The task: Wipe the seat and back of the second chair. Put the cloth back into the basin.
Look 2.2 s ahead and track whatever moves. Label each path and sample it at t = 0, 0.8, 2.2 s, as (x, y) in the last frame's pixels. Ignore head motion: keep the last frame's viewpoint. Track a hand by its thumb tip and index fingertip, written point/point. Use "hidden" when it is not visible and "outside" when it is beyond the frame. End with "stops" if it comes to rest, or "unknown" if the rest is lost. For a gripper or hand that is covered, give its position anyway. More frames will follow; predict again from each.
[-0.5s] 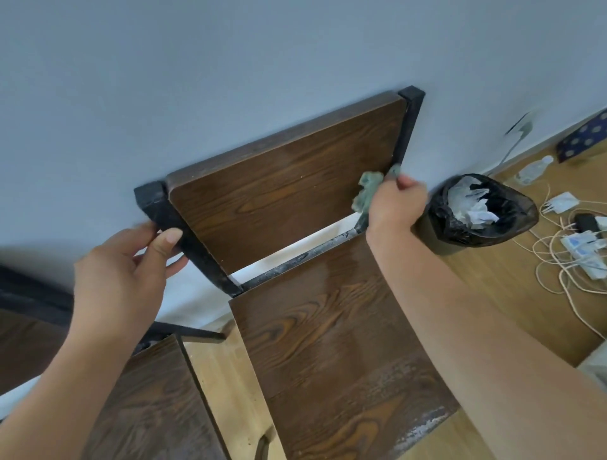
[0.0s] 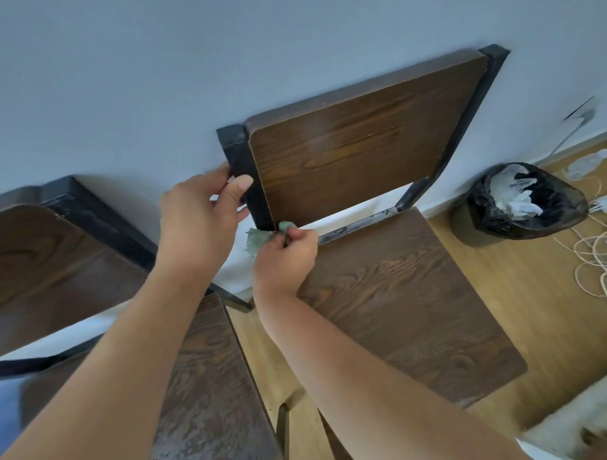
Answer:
green cleaning cloth: (265, 239) (247, 199) outside
left hand: (244, 173)/(251, 177) (190, 204)/(198, 223) outside
right hand: (285, 233)/(285, 226) (254, 219)/(248, 208) outside

